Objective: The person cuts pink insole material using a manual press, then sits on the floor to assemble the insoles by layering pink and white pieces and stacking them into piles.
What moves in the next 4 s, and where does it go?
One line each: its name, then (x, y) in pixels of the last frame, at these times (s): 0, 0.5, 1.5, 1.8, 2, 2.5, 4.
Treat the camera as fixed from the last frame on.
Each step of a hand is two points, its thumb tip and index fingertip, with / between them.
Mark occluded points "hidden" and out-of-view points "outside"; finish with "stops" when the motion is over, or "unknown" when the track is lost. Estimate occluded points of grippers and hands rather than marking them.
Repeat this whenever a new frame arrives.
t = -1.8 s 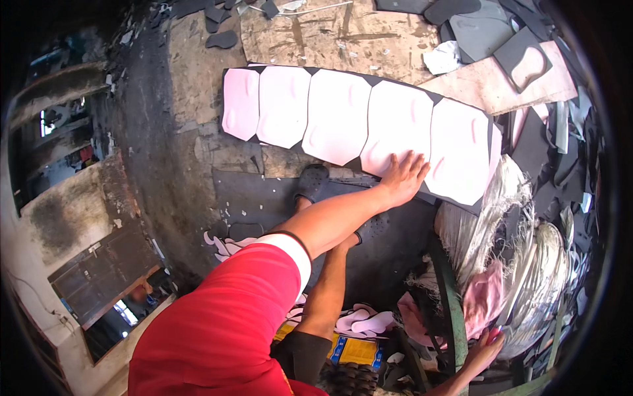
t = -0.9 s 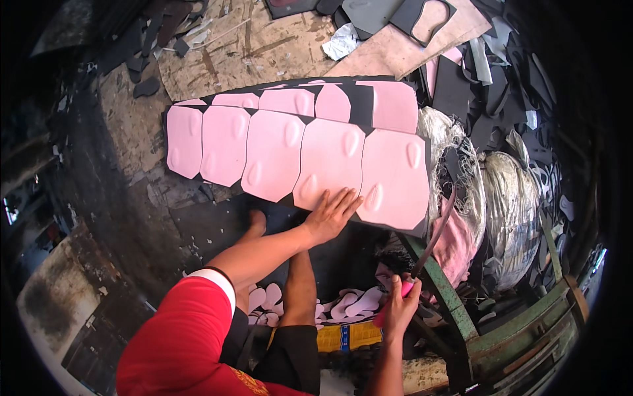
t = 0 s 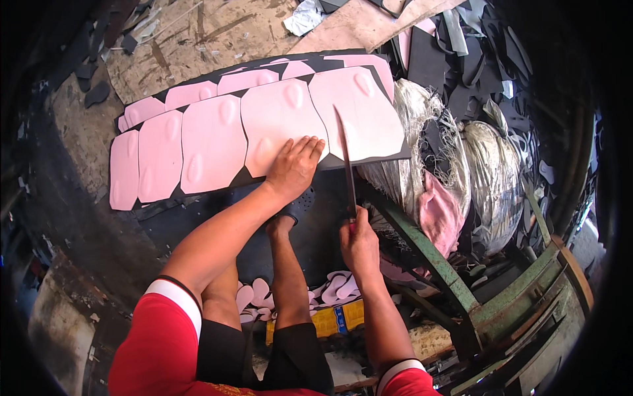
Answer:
long black foam sheet with pink panels: (218, 141) (215, 142) (215, 142) (215, 141) (215, 149) (174, 121) (184, 118)
second black foam sheet with pink panels: (242, 81) (242, 81) (242, 81) (242, 81) (242, 81) (242, 81) (283, 92)
long knife with pink handle: (349, 178) (339, 164) (318, 101) (312, 93) (314, 94) (411, 115) (332, 150)
wide pink and black foam piece: (358, 114) (359, 111) (357, 112) (352, 114) (373, 131) (422, 99) (422, 99)
black foam piece with narrow pink panel: (307, 67) (307, 67) (307, 67) (307, 67) (307, 67) (307, 67) (339, 86)
left hand: (307, 160)/(322, 139) (310, 156)/(322, 137) (309, 151)/(318, 132) (307, 152)/(315, 132) (304, 174)/(315, 153) (210, 177)/(216, 147) (305, 137)/(314, 116)
right hand: (347, 224)/(354, 208) (341, 210)/(349, 196) (326, 144)/(328, 130) (315, 129)/(321, 115) (311, 113)/(317, 105) (395, 129)/(404, 127) (332, 197)/(338, 180)

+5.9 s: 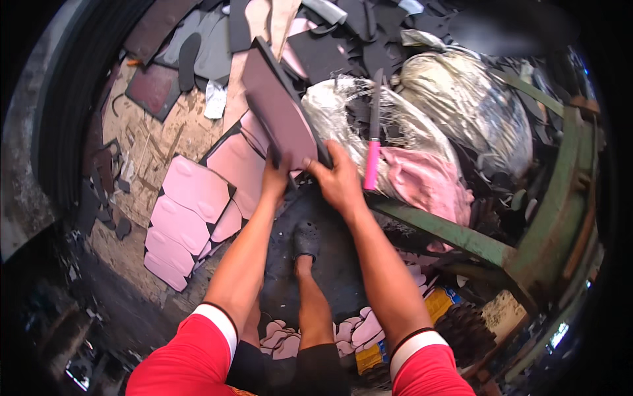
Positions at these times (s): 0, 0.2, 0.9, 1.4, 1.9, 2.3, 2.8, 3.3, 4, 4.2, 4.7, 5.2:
wide pink and black foam piece: (282, 107) (284, 119) outside (557, 309) stops
black foam piece with narrow pink panel: (269, 134) (252, 152) (484, 325) (475, 293) (476, 297) (468, 298) (483, 277) (495, 302) (503, 307) (504, 304) (510, 308) hidden
sole-shaped metal cutting die: hidden hidden (550, 276) (550, 276) (557, 268) (549, 273) (525, 338) (502, 271) (498, 274) (497, 273) (504, 282) hidden
left hand: (288, 150)/(279, 143) (285, 177)/(285, 168) outside/(485, 379) (503, 347)/(505, 315) (523, 325)/(517, 302) (531, 324)/(525, 298) (524, 318)/(519, 293) (531, 309)/(526, 292) (540, 340)/(555, 287) (538, 339)/(555, 284) (552, 284)/(553, 232) unknown
right hand: (307, 160)/(320, 143) (335, 192)/(349, 178) outside (540, 341)/(535, 343) (556, 304)/(557, 298) (551, 302)/(547, 303) unknown

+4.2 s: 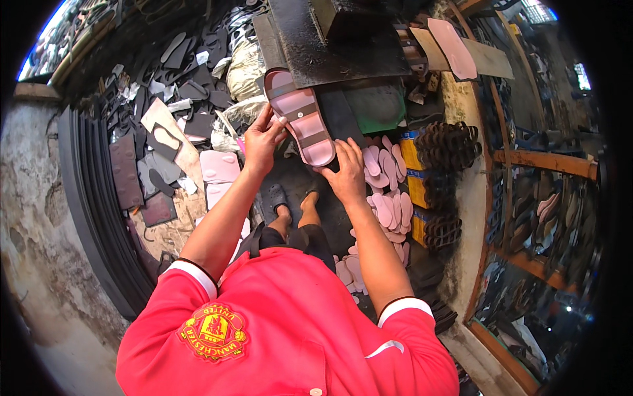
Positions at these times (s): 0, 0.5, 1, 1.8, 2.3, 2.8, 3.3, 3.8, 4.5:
black foam piece with narrow pink panel: (318, 119) (349, 108) hidden hidden hidden (325, 124) (256, 132) hidden hidden
sole-shaped metal cutting die: (300, 117) (331, 107) hidden hidden hidden (299, 125) (179, 203) (214, 160) (323, 142)
long metal press lever: hidden hidden hidden (424, 94) (450, 64) (484, 22) hidden hidden hidden
pink insole with black underside: hidden hidden hidden hidden hidden hidden (174, 207) (194, 175) (354, 220)
left hand: (284, 119)/(273, 101) (277, 100)/(266, 89) (242, 63)/(225, 53) (422, 161)/(446, 152) (349, 83)/(318, 68) (325, 124)/(280, 109) (163, 220)/(180, 191) (227, 203)/(185, 172) (344, 193)/(368, 146)
right hand: (320, 169)/(336, 143) (345, 139)/(366, 117) (353, 87)/(373, 78) (412, 149)/(437, 151) unknown

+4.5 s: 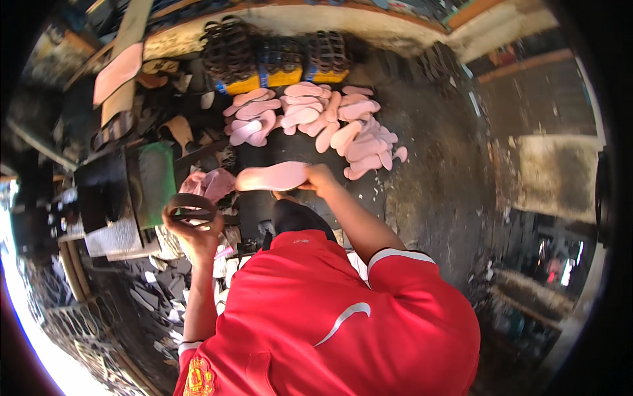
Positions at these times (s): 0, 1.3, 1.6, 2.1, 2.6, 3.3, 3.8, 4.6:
wide pink and black foam piece: (118, 74) (186, 95) (171, 218) (168, 215) (161, 225) (161, 219) (147, 181) hidden
sole-shaped metal cutting die: (192, 213) (274, 81) (215, 85) (165, 246) (163, 235) (165, 236) (155, 190) hidden
left hand: (217, 215)/(167, 206) (208, 127)/(208, 125) (206, 237)/(204, 231) (173, 244)/(173, 238) (163, 250)/(162, 245) (165, 249)/(158, 247) (160, 268)/(160, 274) unknown
right hand: (300, 165)/(296, 169) (287, 98)/(294, 102) (232, 111)/(241, 107) (193, 247)/(191, 234) (190, 243)/(170, 227) (210, 232)/(184, 211) (166, 193)/(150, 169) unknown

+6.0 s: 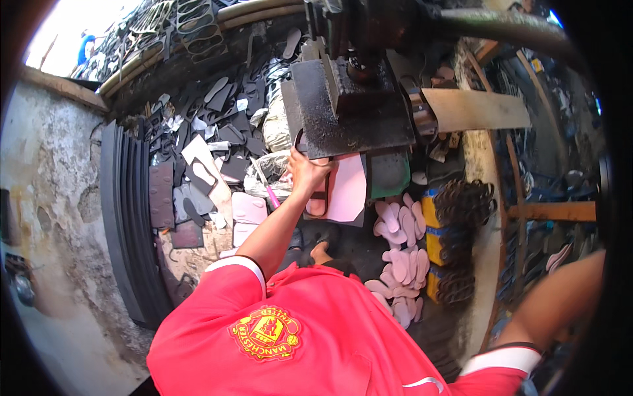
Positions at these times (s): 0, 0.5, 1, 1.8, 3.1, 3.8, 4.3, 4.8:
wide pink and black foam piece: (339, 188) (342, 178) (365, 187) (365, 187) (334, 198) (334, 197) (338, 198) (338, 187)
sole-shaped metal cutting die: (315, 176) (206, 184) (361, 238) (445, 118) stops
sole-shaped metal cutting die: (420, 112) (420, 112) (420, 112) (387, 146) (345, 196) (343, 193) (348, 194) (346, 183)
long metal press lever: (509, 28) (519, 39) stops
pink insole with black underside: hidden (207, 180) (368, 226) hidden hidden hidden hidden hidden
left hand: (328, 169)/(285, 151) (220, 186)/(200, 150) (351, 262)/(366, 220) (384, 179)/(365, 148) (329, 203)/(331, 203) (327, 202)/(332, 201) (334, 193)/(327, 188) (326, 176)/(318, 173)
right hand: (504, 162)/(532, 136) (323, 192)/(340, 169) (372, 228)/(371, 223) (393, 202)/(426, 197) (325, 228)/(344, 226) (325, 224)/(343, 222) (340, 238)/(367, 219) (343, 220)/(368, 201)

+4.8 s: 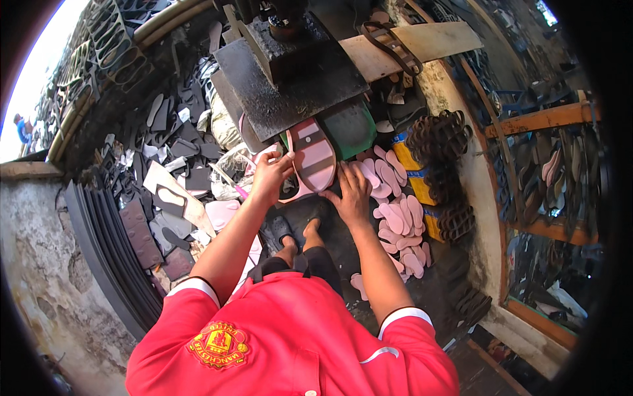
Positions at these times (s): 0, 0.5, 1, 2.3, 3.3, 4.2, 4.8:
wide pink and black foam piece: (303, 160) hidden hidden (302, 173) (190, 277) hidden hidden
sole-shaped metal cutting die: (311, 153) hidden hidden (299, 163) outside (396, 187) (413, 101)
pink insole with black underside: hidden hidden hidden hidden (197, 378) (397, 188) (400, 278)
left hand: (286, 154)/(277, 154) (209, 161)/(203, 161) unknown
right hand: (320, 193)/(340, 164) (315, 124)/(329, 105) unknown

